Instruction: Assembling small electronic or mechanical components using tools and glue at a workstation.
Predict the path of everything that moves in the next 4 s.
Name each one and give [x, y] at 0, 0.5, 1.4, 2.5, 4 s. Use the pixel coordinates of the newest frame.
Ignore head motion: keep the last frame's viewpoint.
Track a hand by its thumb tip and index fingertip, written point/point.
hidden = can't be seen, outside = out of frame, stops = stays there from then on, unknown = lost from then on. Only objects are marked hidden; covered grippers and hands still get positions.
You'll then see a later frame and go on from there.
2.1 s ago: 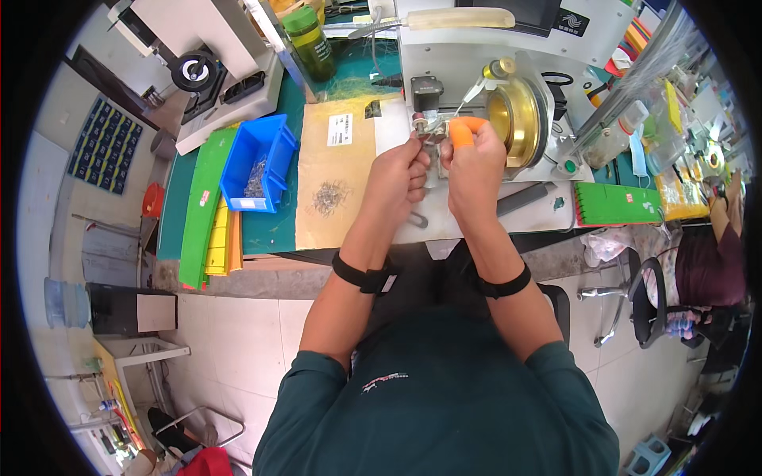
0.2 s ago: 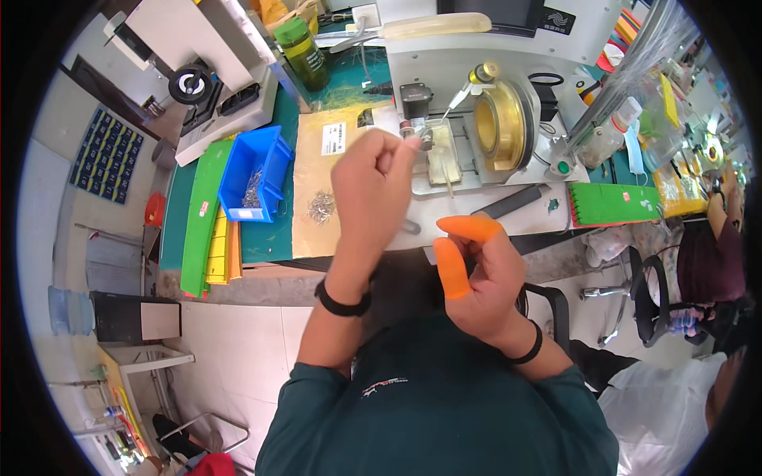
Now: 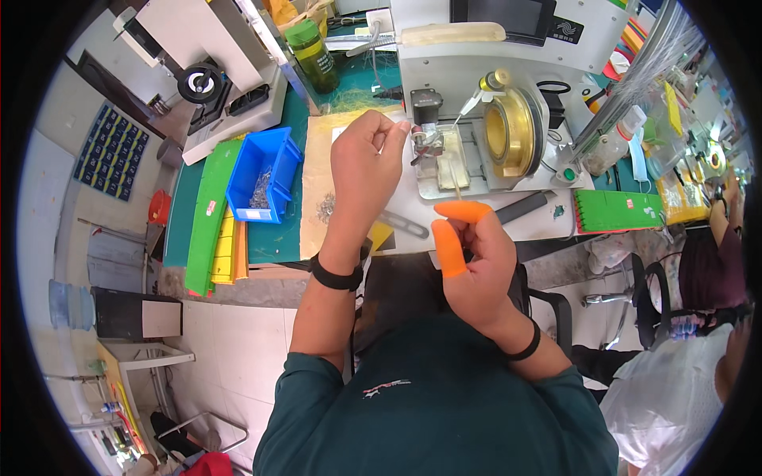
small metal hook with thin clear line: [412, 127] [440, 140] hidden hidden hidden
left hand: [403, 127]/[391, 142] [400, 141]/[395, 143] [438, 121]/[434, 121] [433, 196]/[431, 184] [435, 165]/[434, 164]
right hand: [436, 228]/[443, 210] [449, 141]/[447, 134] [457, 156]/[458, 146] [452, 143]/[449, 145] [455, 189]/[461, 187]

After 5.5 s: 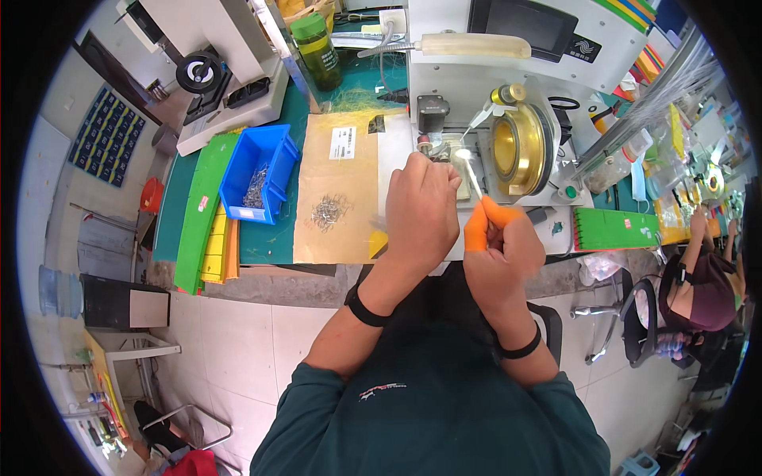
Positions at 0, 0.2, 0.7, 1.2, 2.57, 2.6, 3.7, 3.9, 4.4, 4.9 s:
grey metal thread snips: [380, 223] [380, 223] [390, 228] [400, 233] [418, 258] [420, 260] [554, 275] [559, 274] [543, 289] [531, 291]
left hand: [455, 182]/[453, 180] [456, 180]/[453, 180] [443, 158]/[438, 157] [408, 140]/[401, 143] [381, 134]/[380, 134] [380, 133]/[379, 134] [421, 141]/[415, 140] [423, 140]/[418, 138] stops
right hand: [477, 211]/[487, 207] [469, 209]/[477, 203] [420, 236]/[426, 227] [414, 242]/[420, 228] [418, 277]/[428, 264] [422, 280]/[430, 267] [531, 284]/[536, 269] [535, 282]/[539, 264] [515, 298]/[524, 279] [505, 305]/[516, 282]

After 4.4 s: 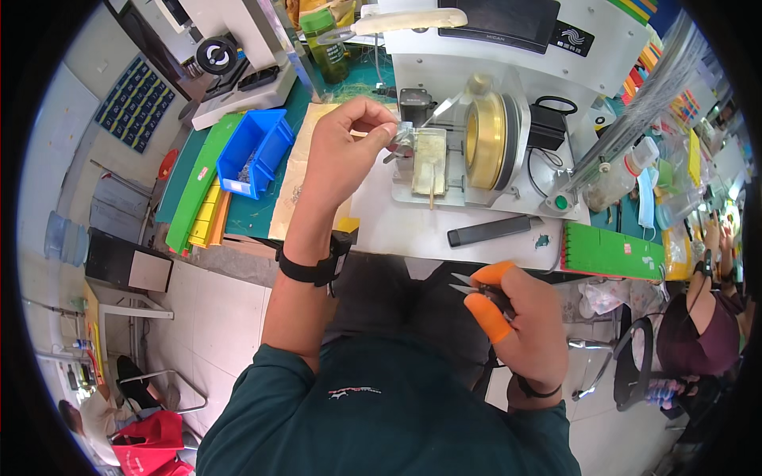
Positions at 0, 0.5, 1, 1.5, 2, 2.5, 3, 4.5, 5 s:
grey metal thread snips: [485, 292] [470, 295] [465, 297] [464, 297] [458, 302] [425, 258] [412, 194] [411, 181] [358, 209]
left hand: [394, 129]/[393, 126] [399, 132]/[395, 130] [394, 133]/[393, 132] [396, 133]/[395, 132] [400, 132]/[399, 130] [398, 132]/[396, 132] [405, 127]/[401, 124] [387, 110]/[384, 109] [352, 80]/[342, 92]
right hand: [468, 304]/[482, 285] [457, 310]/[473, 287] [453, 313]/[469, 291] [453, 313]/[466, 291] [447, 320]/[459, 297] [423, 274]/[423, 258] [432, 178]/[403, 182] [425, 173]/[409, 182] [387, 176]/[413, 153]

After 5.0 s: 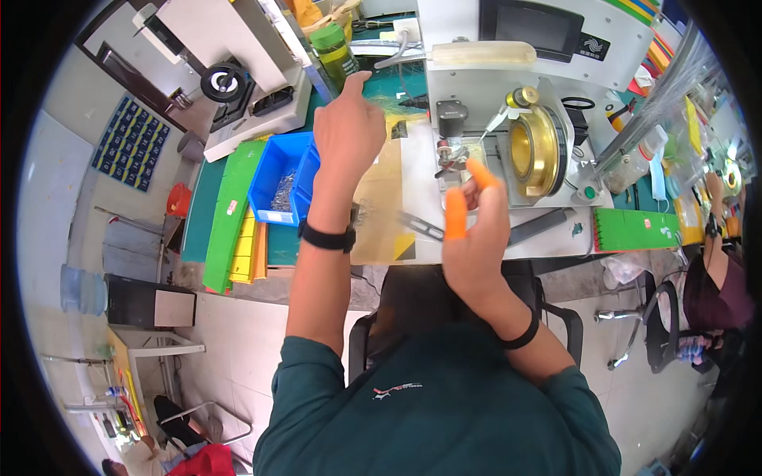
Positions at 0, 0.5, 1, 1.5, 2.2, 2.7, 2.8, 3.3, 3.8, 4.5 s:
small white glue bottle: hidden hidden hidden hidden hidden [665, 154] [667, 153] [684, 206] [543, 164] [539, 159]
small metal hook with thin clear line: hidden [463, 152] [477, 145] [473, 171] [480, 170] [474, 169] [478, 166] stops
left hand: [387, 96]/[376, 108] [439, 125]/[436, 184] [468, 141]/[462, 135] [460, 164]/[454, 169] [471, 178]/[471, 167] [462, 180]/[464, 179] [465, 177]/[465, 176] [473, 181]/[477, 177] [475, 188]/[477, 183] [472, 188]/[476, 182]
right hand: [445, 192]/[467, 167] [479, 150]/[474, 152] [483, 150]/[478, 148] [486, 172]/[479, 172] [487, 175]/[480, 169] [669, 171]/[676, 168] [670, 152]/[677, 155] [693, 200]/[691, 180] [533, 157]/[535, 137] [533, 154]/[534, 134]

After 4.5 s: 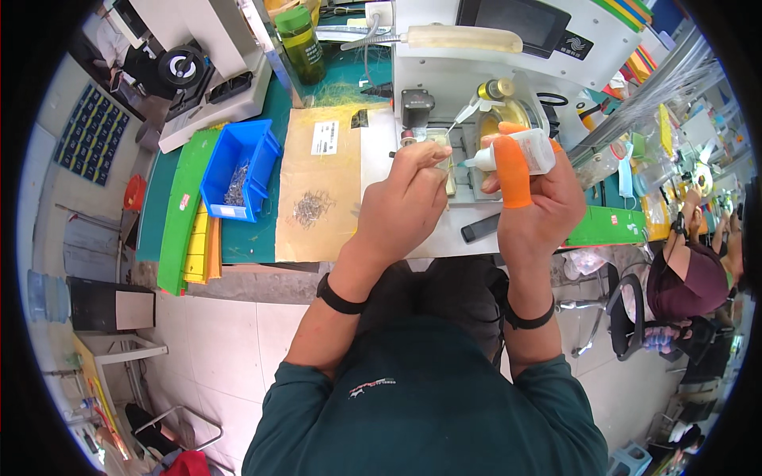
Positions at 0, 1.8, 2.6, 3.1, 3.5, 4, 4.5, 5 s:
black utility knife: [482, 227] [562, 215] [530, 136] [514, 160] [495, 171] [582, 259] [516, 225] [516, 225]
small white glue bottle: [514, 154] hidden hidden hidden hidden hidden [646, 157] [646, 157]
small metal hook with thin clear line: [451, 159] [456, 161] [456, 161] [456, 159] [455, 160] [455, 158] [487, 135] [490, 132]
left hand: [439, 181]/[444, 175] [440, 173]/[446, 168] [441, 172]/[443, 168] [447, 173]/[445, 165] [453, 175]/[448, 165] [449, 165]/[448, 160] [477, 138]/[481, 137] [483, 141]/[487, 132]
right hand: [509, 149]/[511, 128] [542, 233]/[557, 194] [501, 144]/[523, 126] [484, 172]/[509, 136] [469, 183]/[495, 145] [532, 239]/[572, 206] [551, 169]/[554, 160] [544, 154]/[545, 150]

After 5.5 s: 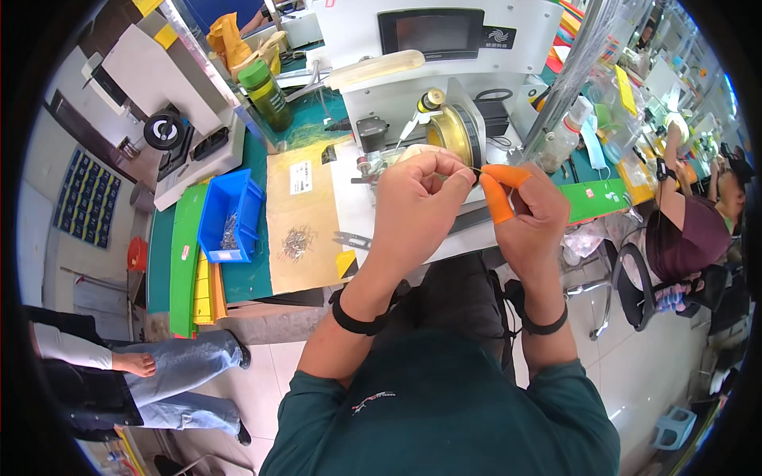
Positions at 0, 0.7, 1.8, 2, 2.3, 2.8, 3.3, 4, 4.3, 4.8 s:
left hand: [467, 173]/[466, 178] [464, 176]/[460, 172] [481, 193]/[468, 197] [490, 183]/[466, 186] [482, 180]/[464, 180] [468, 193]/[472, 188] [410, 190]/[406, 186] [380, 187]/[375, 187] [414, 196]/[404, 196] [534, 215]/[527, 211]
right hand: [489, 186]/[494, 170] [483, 186]/[494, 175] [516, 179]/[521, 155] [521, 178]/[524, 148] [528, 172]/[532, 152] [548, 167]/[550, 156] unknown

